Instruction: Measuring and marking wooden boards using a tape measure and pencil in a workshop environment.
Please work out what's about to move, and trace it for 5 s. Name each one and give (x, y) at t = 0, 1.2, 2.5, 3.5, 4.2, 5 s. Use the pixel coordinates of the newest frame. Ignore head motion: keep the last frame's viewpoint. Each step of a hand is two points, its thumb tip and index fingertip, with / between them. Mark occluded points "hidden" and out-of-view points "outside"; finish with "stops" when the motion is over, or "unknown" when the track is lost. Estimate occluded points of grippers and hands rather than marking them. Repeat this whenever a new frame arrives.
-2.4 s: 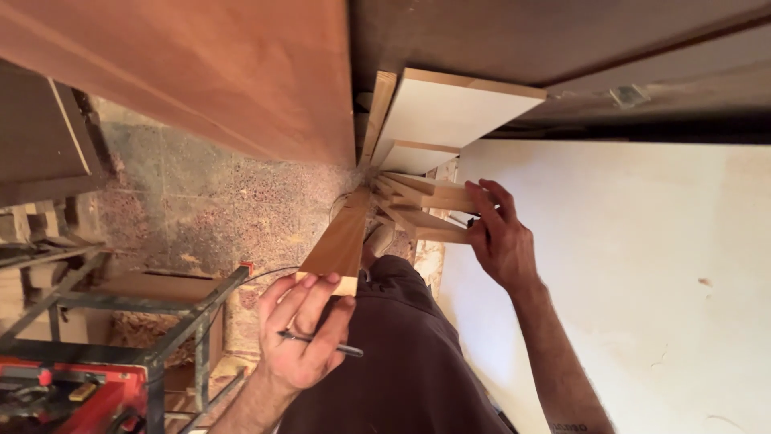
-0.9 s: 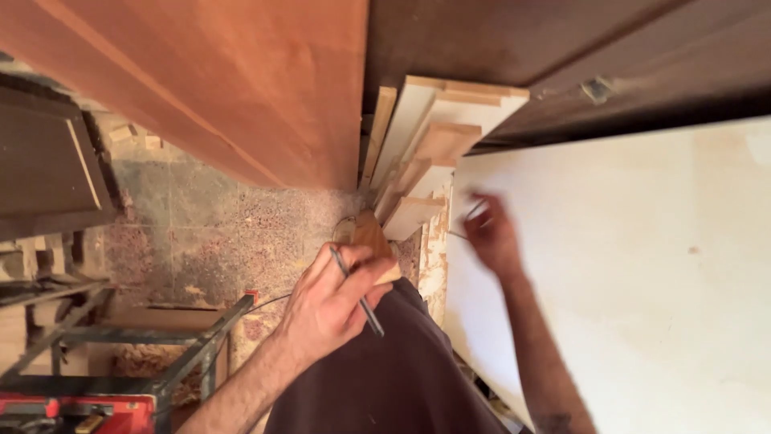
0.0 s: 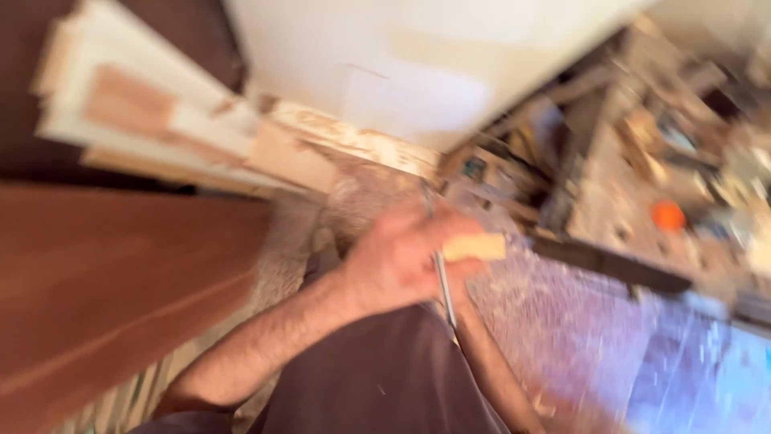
long narrow pine board: (452, 247) outside (585, 340) (552, 326) (648, 328) (634, 309)
yellow and black tape measure: hidden (709, 406) hidden hidden (664, 408) (703, 383)
gray ballpoint pen: (442, 277) outside (545, 307) (532, 300) (630, 337) (639, 361)
left hand: (479, 265)/(484, 229) outside (569, 307)/(574, 306) (547, 294)/(557, 293) (648, 363)/(657, 340) (659, 379)/(666, 366)
right hand: (402, 232)/(403, 225) (757, 391)/(727, 379) (607, 361)/(615, 368) (560, 344)/(568, 341) (677, 383)/(656, 356) (729, 358)/(708, 359)

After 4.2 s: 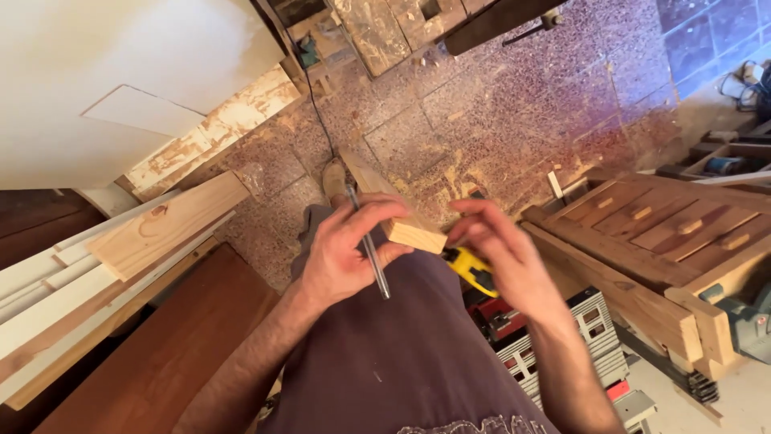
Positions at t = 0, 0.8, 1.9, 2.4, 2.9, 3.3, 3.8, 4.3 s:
long narrow pine board: (388, 207) (380, 183) (339, 171) (342, 184) (345, 202) (380, 213) (387, 214) (385, 209)
yellow and black tape measure: (471, 270) (460, 238) (425, 244) (443, 236) (477, 299) (465, 306) stops
gray ballpoint pen: (369, 244) (420, 240) (371, 236) (380, 227) (344, 239) (344, 255) (334, 251) (327, 247)
left hand: (413, 248)/(407, 212) (453, 238)/(451, 218) (407, 216)/(422, 200) (409, 237)/(415, 220) (382, 236)/(387, 201) (377, 239)/(384, 217) (375, 223)/(367, 220) (370, 214)/(368, 210)
right hand: (469, 231)/(446, 206) (451, 197)/(476, 178) (418, 213)/(442, 188) (392, 245)/(435, 207) (448, 265)/(447, 284) (441, 268)/(411, 252) (431, 267)/(391, 259) (426, 261)/(399, 282)

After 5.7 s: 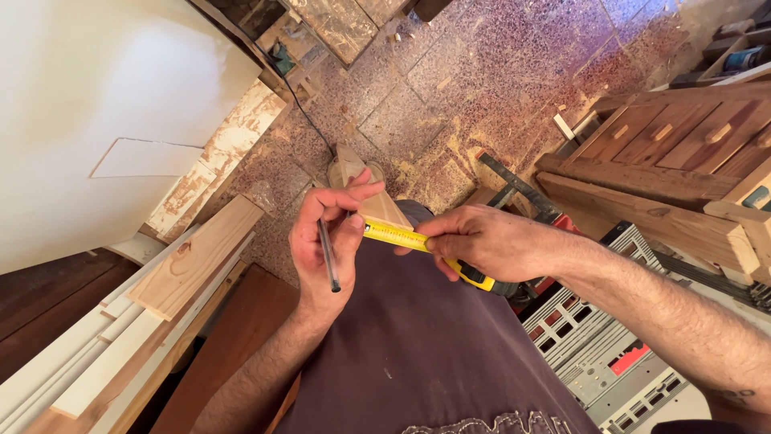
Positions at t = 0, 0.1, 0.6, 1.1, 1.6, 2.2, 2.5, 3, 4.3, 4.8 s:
long narrow pine board: (375, 203) (375, 203) (375, 205) (378, 204) (382, 205) (386, 203) (386, 204) (391, 205) (397, 201) (387, 114)
yellow and black tape measure: (479, 276) (480, 276) (479, 281) (480, 280) (485, 282) (488, 280) (490, 281) (492, 281) (498, 278) (529, 220)
gray ballpoint pen: (328, 251) (327, 252) (328, 254) (331, 252) (335, 251) (339, 249) (341, 248) (347, 249) (362, 253) (355, 138)
left hand: (360, 214)/(360, 210) (360, 214)/(358, 212) (361, 215)/(359, 213) (365, 214)/(362, 212) (369, 212)/(368, 213) (373, 211)/(371, 211) (374, 210)/(372, 211) (378, 213)/(375, 212) (406, 242)/(399, 196) (375, 89)/(359, 80)
right hand: (436, 244)/(400, 260) (437, 246)/(400, 259) (436, 247)/(399, 259) (438, 248)/(408, 265) (440, 246)/(421, 270) (442, 244)/(421, 270) (443, 242)/(431, 272) (446, 246)/(415, 261) (458, 239)/(434, 262) (529, 186)/(506, 194)

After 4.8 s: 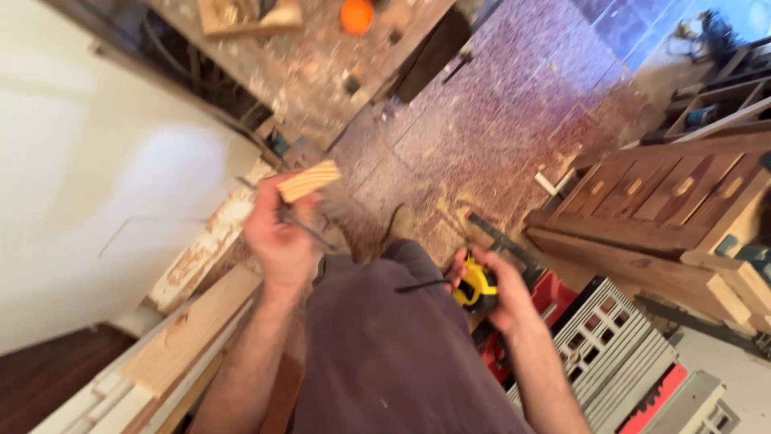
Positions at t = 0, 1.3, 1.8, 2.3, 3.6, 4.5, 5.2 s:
long narrow pine board: (328, 205) outside outside (367, 74) (300, 107) outside hidden
yellow and black tape measure: (476, 285) (591, 75) outside outside (568, 13) outside outside
gray ballpoint pen: (301, 225) hidden outside (281, 77) (283, 29) hidden outside
left hand: (316, 187)/(304, 181) (354, 19)/(311, 13) outside (283, 80)/(255, 46) (275, 34)/(256, 28) outside outside
right hand: (472, 253)/(454, 261) (583, 53)/(565, 62) outside outside outside/(542, 10) outside outside

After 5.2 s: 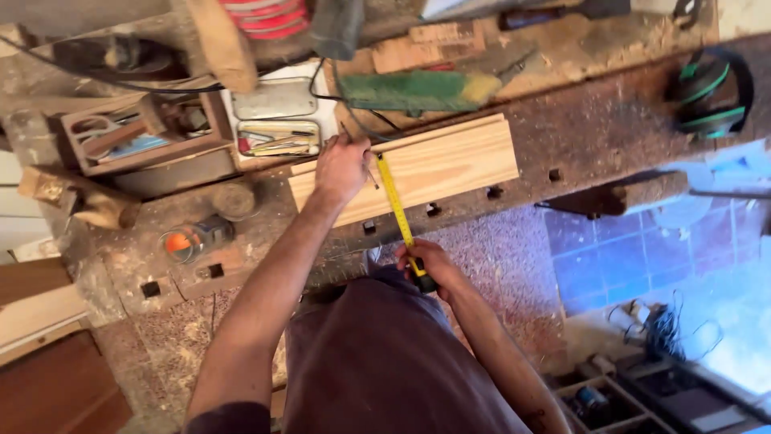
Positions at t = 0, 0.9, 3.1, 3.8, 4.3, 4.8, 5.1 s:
yellow and black tape measure: (420, 272) (406, 273) hidden outside outside outside outside
gray ballpoint pen: (361, 159) hidden outside hidden hidden hidden outside
left hand: (370, 157)/(367, 157) (372, 150)/(372, 148) outside outside outside outside outside
right hand: (411, 248)/(398, 255) (398, 254)/(387, 256) (653, 403)/(647, 403) outside outside outside outside

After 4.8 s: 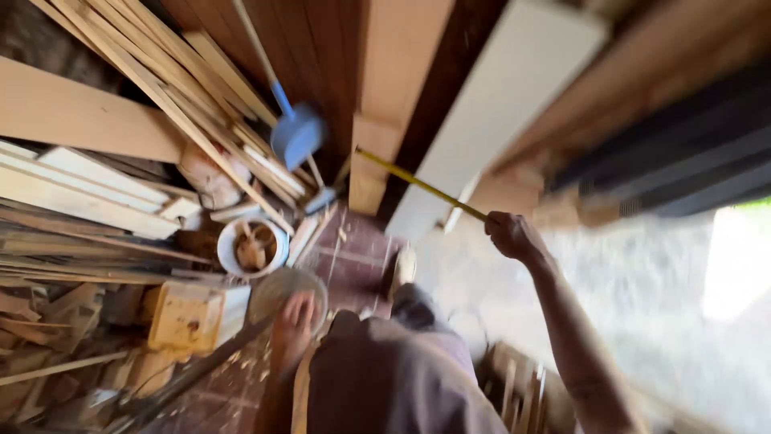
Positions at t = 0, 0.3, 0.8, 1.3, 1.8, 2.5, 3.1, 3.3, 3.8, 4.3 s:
yellow and black tape measure: (501, 229) (598, 26) outside outside outside outside (517, 64) (472, 143) (450, 168) (447, 182)
gray ballpoint pen: hidden (327, 259) (345, 208) (365, 151) (361, 144) (358, 144) (355, 149) (353, 160) (349, 173) hidden
left hand: (310, 296)/(315, 299) (322, 250)/(327, 248) (365, 150)/(363, 148) (376, 132)/(379, 135) (371, 125)/(373, 129) (367, 125)/(369, 129) (363, 130)/(364, 136) (356, 140)/(359, 144) (354, 158)/(352, 153) (384, 129)/(373, 102)
right hand: (499, 224)/(493, 230) (591, 36)/(585, 51) outside outside outside outside (497, 43)/(494, 68) (452, 124)/(449, 137) (433, 151)/(433, 156) (435, 168)/(430, 171)

